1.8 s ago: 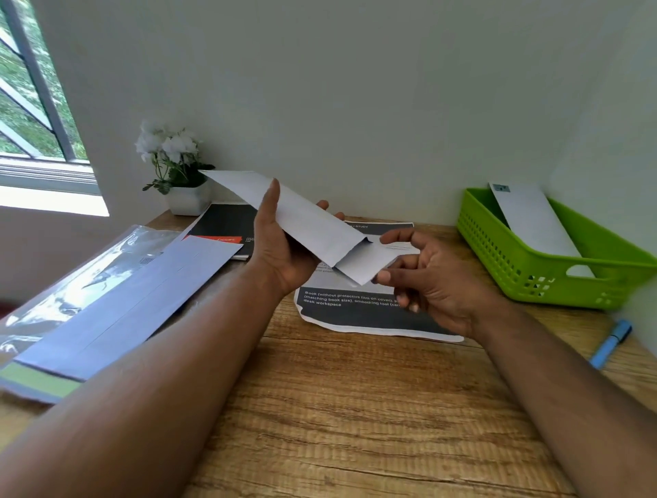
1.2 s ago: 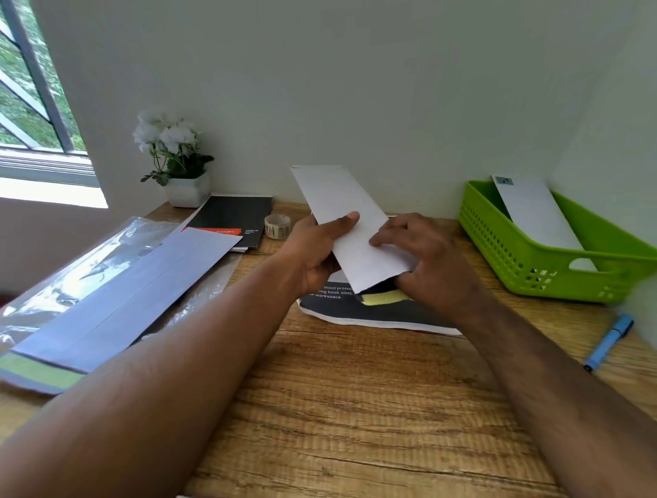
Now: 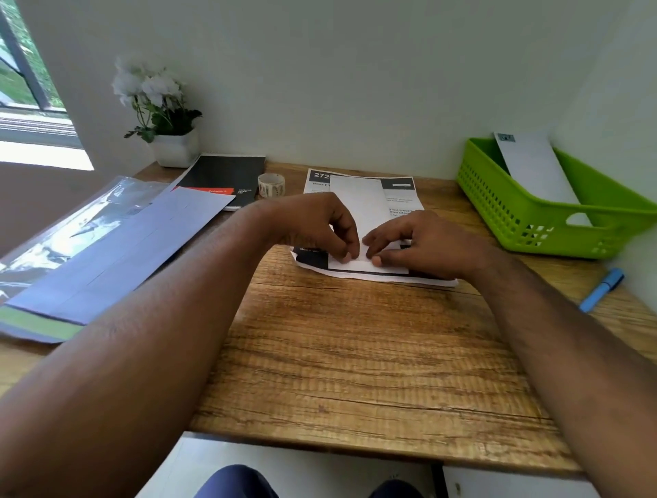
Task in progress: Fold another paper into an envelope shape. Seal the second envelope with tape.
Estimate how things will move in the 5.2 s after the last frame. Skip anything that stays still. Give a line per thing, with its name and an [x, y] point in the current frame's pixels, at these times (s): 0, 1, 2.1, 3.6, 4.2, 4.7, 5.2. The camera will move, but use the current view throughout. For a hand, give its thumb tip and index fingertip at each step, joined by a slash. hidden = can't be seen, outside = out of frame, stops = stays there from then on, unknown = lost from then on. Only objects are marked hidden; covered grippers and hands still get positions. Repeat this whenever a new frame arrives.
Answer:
white envelope: [363, 219] [366, 219] [365, 219] [348, 260] stops
roll of patterned tape: [271, 185] [271, 185] [271, 185] [271, 185] [282, 186] [384, 199] [382, 205]
left hand: [349, 256]/[358, 253] [366, 268]/[370, 267] [371, 262]/[381, 260] [261, 244]/[252, 226] [279, 188]/[289, 190] [380, 217]/[384, 203] [375, 228]/[389, 209]
right hand: [370, 259]/[361, 255] [380, 269]/[387, 266] [397, 274]/[403, 264] [389, 236]/[399, 210] [390, 233]/[406, 215] [388, 217]/[390, 180] [389, 213]/[393, 180]

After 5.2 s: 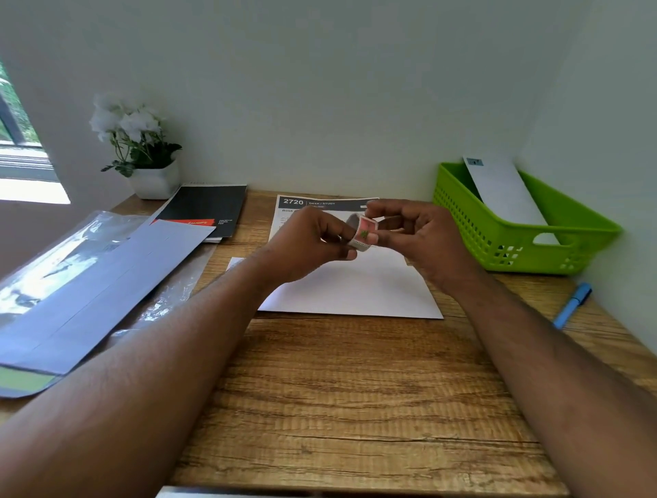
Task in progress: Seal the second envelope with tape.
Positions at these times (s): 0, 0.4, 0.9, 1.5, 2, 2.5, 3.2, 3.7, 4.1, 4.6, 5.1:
roll of patterned tape: [360, 231] [363, 227] [358, 223] [357, 232] [358, 239] [352, 229] [356, 236] [328, 218] [272, 225] [265, 227] [265, 227]
stamp-like piece of tape: hidden hidden hidden hidden hidden hidden hidden [388, 208] [389, 219] [370, 226] [366, 233]
left hand: [354, 253]/[367, 234] [365, 245]/[373, 233] [356, 247]/[363, 238] [356, 255]/[364, 246] [364, 257]/[362, 257] [363, 238]/[357, 243] [360, 255]/[366, 244] [342, 226]/[330, 232] [278, 237]/[269, 223] [382, 246]/[361, 219] [362, 234]/[363, 240]
right hand: [367, 239]/[369, 206] [356, 243]/[361, 199] [356, 252]/[357, 195] [361, 237]/[362, 211] [365, 232]/[365, 228] [363, 231]/[365, 220] [366, 228]/[366, 225] [392, 202]/[407, 193] [393, 213]/[382, 206] [372, 219]/[364, 218] [367, 228]/[370, 219]

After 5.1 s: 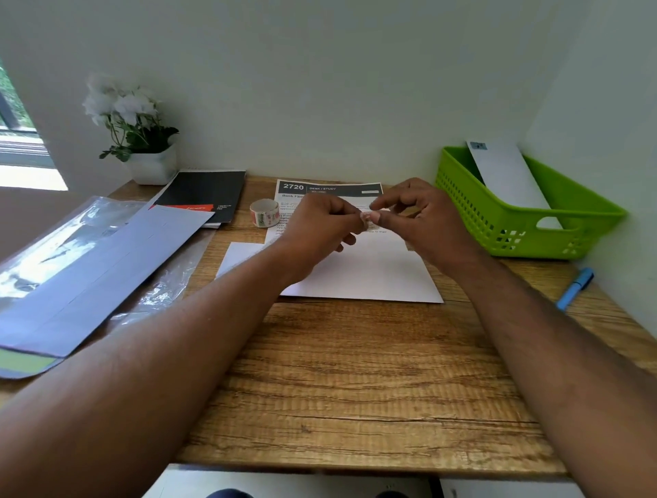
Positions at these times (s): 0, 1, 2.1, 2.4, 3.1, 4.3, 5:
white envelope: [328, 271] [300, 260] stops
stamp-like piece of tape: [368, 219] [395, 240] [391, 246] stops
left hand: [364, 219]/[364, 225] [381, 260]/[388, 219] [380, 262]/[396, 247] [381, 262]/[395, 248] [381, 261]/[395, 247] [387, 262]/[383, 233] [388, 263]/[374, 229]
right hand: [369, 214]/[372, 204] [395, 234]/[394, 234] [389, 236]/[386, 237] [389, 239]/[387, 239] [388, 243]/[387, 239] [393, 241]/[403, 238] [386, 230]/[404, 238]

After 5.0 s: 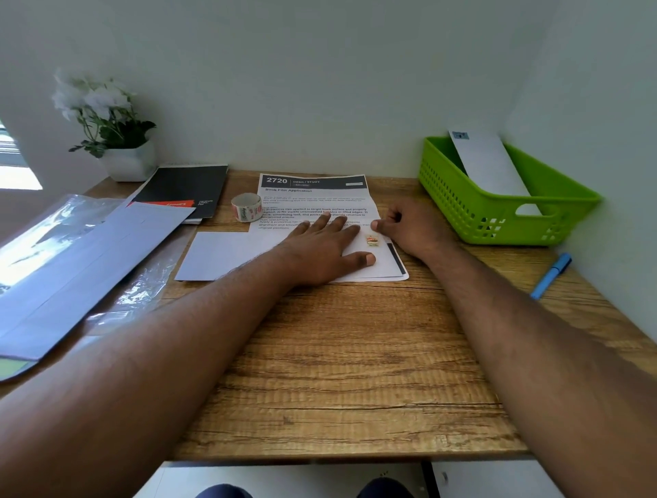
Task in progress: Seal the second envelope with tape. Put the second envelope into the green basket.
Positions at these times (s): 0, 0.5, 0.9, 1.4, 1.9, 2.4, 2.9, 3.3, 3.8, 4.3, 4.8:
white envelope: [281, 255] [286, 253] [284, 223] [426, 136] [518, 89] [489, 168] [480, 165] [476, 163] [485, 183] [496, 170] [496, 170]
printed paper sheet: [315, 219] [315, 219] [315, 219] [315, 219] [315, 219] [315, 219] [315, 219] [315, 219] [315, 219] [319, 216] [335, 244]
stamp-like piece of tape: [372, 240] [359, 215] [274, 115] [427, 6] outside [463, 130] [469, 134] stops
left hand: [371, 254]/[357, 220] [350, 216]/[341, 196] [268, 135]/[263, 140] [340, 174]/[338, 157] [465, 152]/[446, 135] [465, 164]/[434, 148] [463, 170]/[429, 151] [458, 169]/[431, 151] [463, 157]/[456, 131] [308, 225]/[311, 211] [303, 222]/[286, 193]
right hand: [370, 221]/[387, 229] [380, 180]/[378, 206] [323, 214]/[318, 204] [465, 130]/[462, 108] [577, 74]/[568, 55] [537, 158]/[531, 152] [462, 186]/[484, 168] [462, 190]/[479, 171] [480, 139]/[482, 130] [334, 236]/[334, 224] [358, 260]/[353, 247]

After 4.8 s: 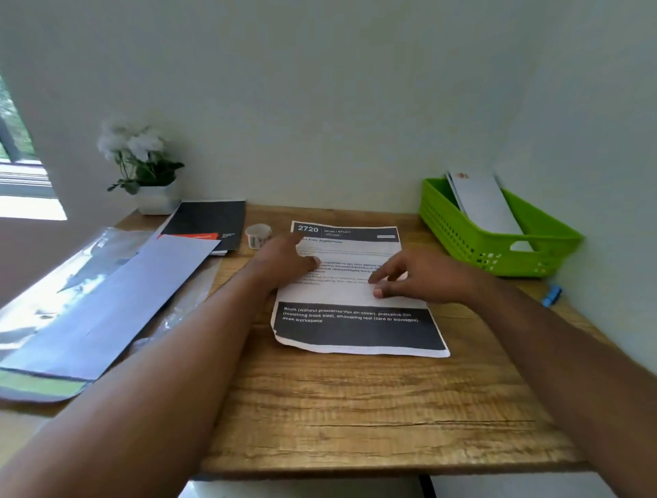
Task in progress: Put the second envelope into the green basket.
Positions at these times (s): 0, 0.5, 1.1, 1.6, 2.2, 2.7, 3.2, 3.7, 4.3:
printed paper sheet: [351, 277] [355, 285] [360, 302] [359, 302] [362, 307] [366, 309] [362, 316] [360, 285] [352, 287]
left hand: [321, 258]/[305, 232] [311, 252]/[279, 196] [313, 264]/[320, 260] [358, 267]/[344, 248] [322, 259]/[295, 253] [336, 271]/[322, 255] [333, 279]/[319, 260] [315, 263]/[322, 260] [348, 270]/[336, 249]
right hand: [372, 292]/[367, 281] [366, 289]/[362, 276] [367, 256]/[365, 240] [358, 267]/[354, 248] [395, 262]/[398, 268] [377, 273]/[376, 247] [373, 280]/[372, 250] [386, 270]/[382, 263] [349, 267]/[345, 251]

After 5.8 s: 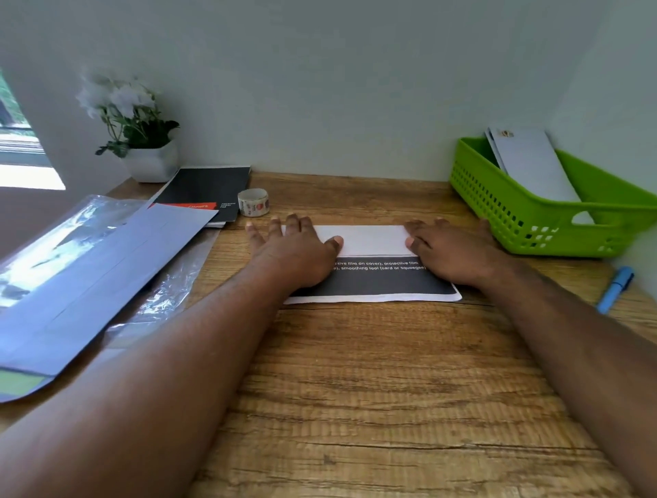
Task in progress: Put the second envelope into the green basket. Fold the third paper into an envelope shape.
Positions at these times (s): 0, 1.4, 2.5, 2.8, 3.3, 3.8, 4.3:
printed paper sheet: [368, 261] [378, 243] [377, 246] [385, 246] [354, 251] [362, 253] [351, 254]
white envelope with green flap strip: [97, 285] [97, 285] [97, 285] [97, 285] [97, 285] [56, 296] [52, 260]
left hand: [338, 233]/[306, 213] [335, 250]/[345, 217] [381, 251]/[362, 220] [383, 250]/[374, 222] [332, 257]/[321, 228] [229, 239]/[188, 220] [214, 191]/[226, 183]
right hand: [409, 233]/[406, 218] [421, 234]/[414, 227] [385, 237]/[376, 225] [424, 231]/[420, 222] [395, 241]/[386, 224] [347, 270]/[340, 239] [355, 243]/[350, 229]

